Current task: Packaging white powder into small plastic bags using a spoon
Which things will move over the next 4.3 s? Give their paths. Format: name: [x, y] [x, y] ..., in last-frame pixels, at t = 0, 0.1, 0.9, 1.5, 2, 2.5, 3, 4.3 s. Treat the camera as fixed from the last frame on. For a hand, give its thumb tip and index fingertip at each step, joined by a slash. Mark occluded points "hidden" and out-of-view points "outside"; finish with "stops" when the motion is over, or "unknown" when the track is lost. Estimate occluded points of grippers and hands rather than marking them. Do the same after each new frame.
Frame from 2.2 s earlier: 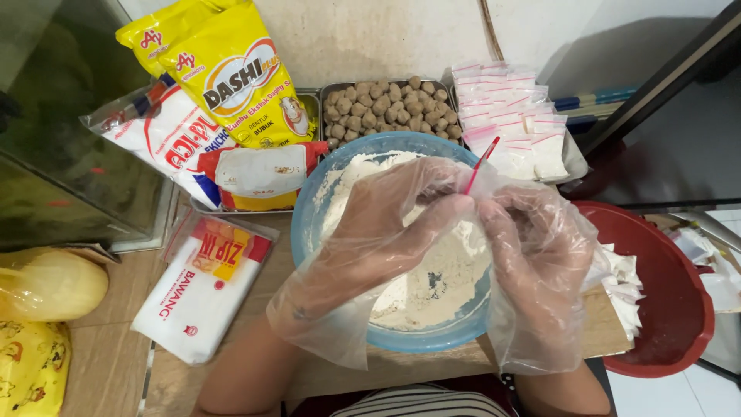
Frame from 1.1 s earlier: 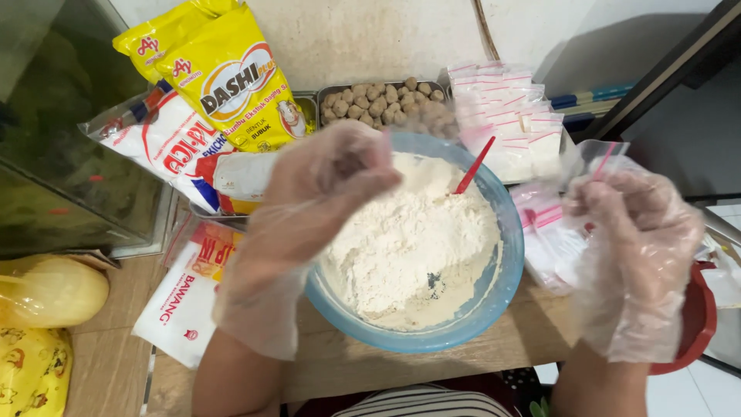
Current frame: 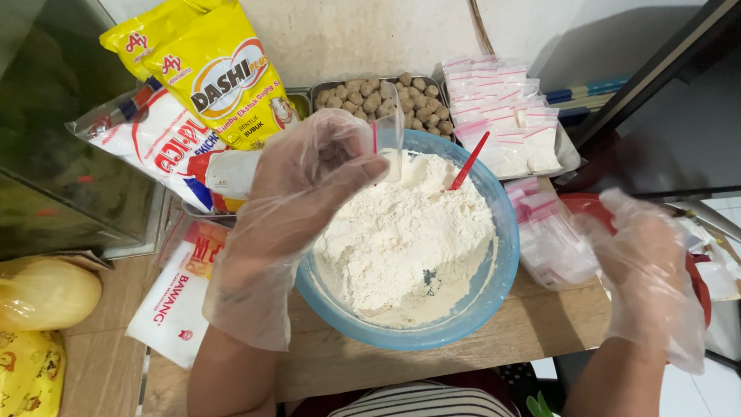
small clear zip bag: [388, 137] [392, 128] [382, 130] [394, 120] [405, 144] [375, 105] [359, 102] [385, 102]
left hand: [388, 161]/[365, 161] [397, 164]/[377, 164] [419, 171]/[405, 171] [407, 167]/[409, 160] [395, 171]/[396, 174] [375, 126]/[371, 137] [380, 135]/[384, 119] [377, 144]/[390, 139]
right hand: [578, 215]/[604, 195] [584, 194]/[594, 181] [417, 169]/[415, 162] [414, 148]/[414, 154] [423, 158]/[419, 171] [398, 165]/[386, 136] [404, 180]/[385, 114] [403, 184]/[372, 135]

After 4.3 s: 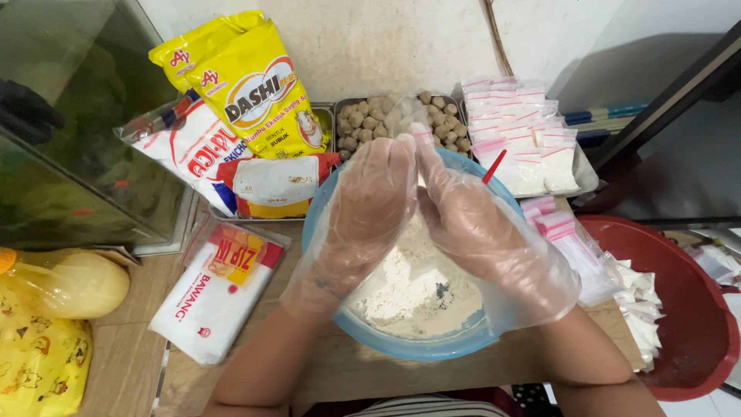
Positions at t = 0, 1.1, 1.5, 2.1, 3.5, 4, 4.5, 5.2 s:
red plastic spoon: [492, 169] [492, 169] [492, 169] [492, 169] [463, 178] [459, 176] [476, 170] [449, 143]
small clear zip bag: [406, 119] [432, 175] [409, 179] [409, 182] [380, 150] [387, 155] [389, 159] [392, 164]
left hand: [397, 158]/[409, 154] [430, 163]/[422, 189] [426, 174]/[416, 170] [430, 165]/[407, 173] [417, 153]/[396, 150] [416, 156]/[397, 156] [415, 169]/[392, 165] [421, 172]/[395, 166]
right hand: [420, 197]/[392, 150] [420, 210]/[427, 222] [407, 200]/[401, 190] [430, 195]/[404, 196] [462, 159]/[464, 169] [470, 161]/[470, 176] [494, 147]/[495, 163] [475, 113]/[470, 133]

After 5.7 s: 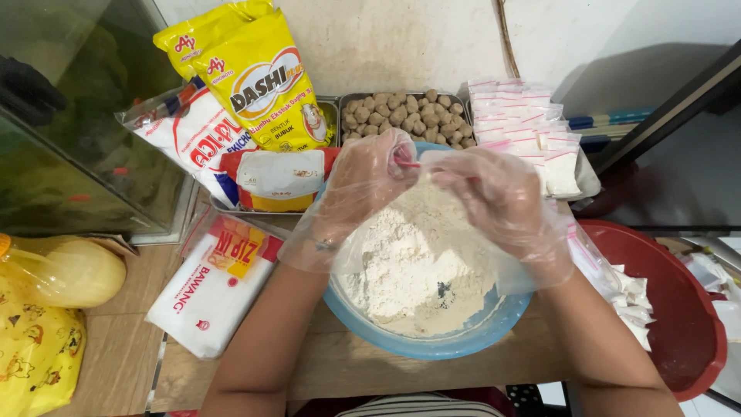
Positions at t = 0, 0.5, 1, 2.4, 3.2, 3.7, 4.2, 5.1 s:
red plastic spoon: [446, 173] [502, 159] [476, 175] [507, 147] [483, 177] [504, 148] [449, 148] [519, 148]
small clear zip bag: [401, 158] [395, 149] [393, 151] [392, 150] [382, 146] [392, 158] [396, 164] [363, 131]
left hand: [425, 172]/[408, 162] [414, 157]/[399, 158] [418, 162]/[398, 156] [415, 160]/[401, 152] [411, 156]/[393, 152] [415, 172]/[398, 168] [420, 173]/[407, 165] [404, 127]/[390, 136]
right hand: [440, 163]/[437, 167] [521, 133]/[511, 154] [487, 155]/[485, 168] [531, 131]/[520, 149] [490, 158]/[489, 171] [537, 121]/[536, 135] [463, 132]/[455, 145] [547, 128]/[535, 139]

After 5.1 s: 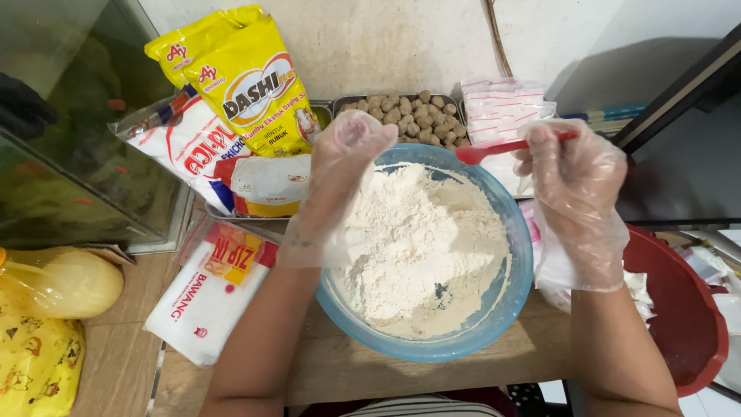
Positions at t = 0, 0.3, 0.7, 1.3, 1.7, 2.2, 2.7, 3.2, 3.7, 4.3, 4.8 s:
red plastic spoon: [509, 146] [486, 172] [484, 176] [476, 133] [437, 144] [449, 146] [495, 158] [473, 182] [486, 159] [438, 137] [451, 146]
small clear zip bag: [354, 133] [371, 143] [381, 154] [387, 162] [387, 163] [380, 154] [366, 138] [376, 150] [382, 157] [385, 162] [381, 152]
left hand: [395, 128]/[382, 137] [412, 145]/[391, 149] [411, 166]/[389, 158] [413, 173]/[394, 168] [414, 173]/[396, 164] [414, 161]/[396, 156] [404, 141]/[387, 146] [414, 164]/[390, 157] [407, 167]/[389, 162] [408, 175]/[394, 167] [413, 163]/[395, 158]
right hand: [536, 126]/[526, 137] [503, 158]/[501, 166] [497, 155]/[498, 171] [506, 104]/[510, 117] [454, 117]/[451, 134] [483, 144]/[476, 149] [513, 138]/[509, 152] [476, 162]/[476, 179] [510, 126]/[514, 141] [460, 105]/[455, 131] [486, 141]/[481, 146]

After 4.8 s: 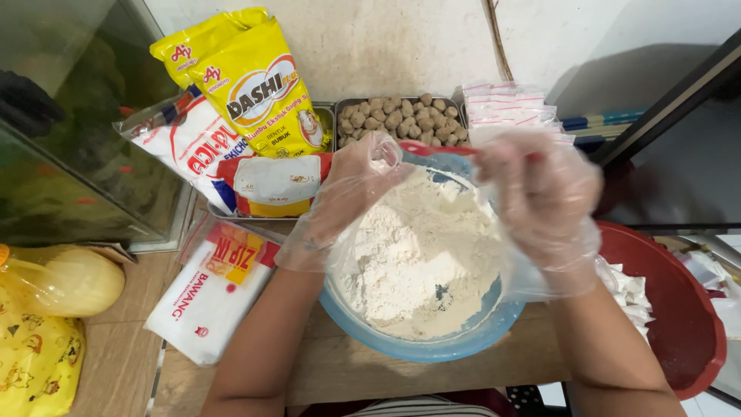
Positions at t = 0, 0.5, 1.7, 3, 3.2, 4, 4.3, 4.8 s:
red plastic spoon: hidden [473, 162] [439, 135] [455, 194] stops
small clear zip bag: [383, 155] [380, 153] [389, 164] [387, 162] [390, 164] [410, 184] [416, 198] [414, 203]
left hand: [415, 166]/[397, 161] [413, 169]/[395, 164] [409, 178]/[395, 168] [413, 171]/[399, 160] [415, 173]/[400, 162] [435, 201]/[427, 145] [426, 175]/[424, 156] [420, 183]/[414, 175]
right hand: [488, 144]/[483, 149] [482, 153]/[475, 158] [467, 105]/[465, 129] [464, 179]/[462, 177] [459, 168]/[457, 156] [431, 178]/[419, 171] [444, 162]/[434, 159] [442, 168]/[429, 167]

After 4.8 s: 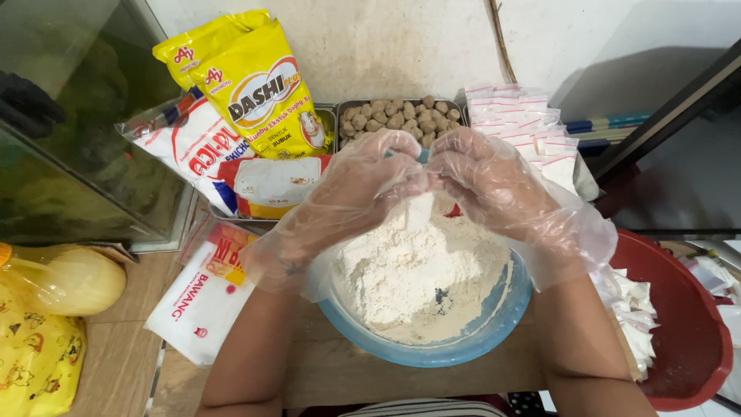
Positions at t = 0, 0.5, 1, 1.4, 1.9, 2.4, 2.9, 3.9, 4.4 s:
small clear zip bag: [416, 206] [411, 204] [414, 207] [416, 209] [392, 194] [409, 208] [420, 220] [428, 228] [418, 224]
left hand: [422, 187]/[416, 179] [409, 181]/[409, 180] [399, 180]/[407, 185] [404, 182]/[411, 185] [396, 171]/[388, 168] [398, 178]/[405, 185] [422, 194]/[419, 195] [429, 204]/[420, 204] [413, 197]/[404, 199]
right hand: [445, 172]/[431, 171] [435, 190]/[428, 184] [435, 189]/[434, 184] [436, 191]/[441, 187] [466, 183]/[462, 183] [431, 190]/[427, 185] [437, 201]/[441, 191] [443, 210]/[444, 203] [449, 202]/[448, 194]

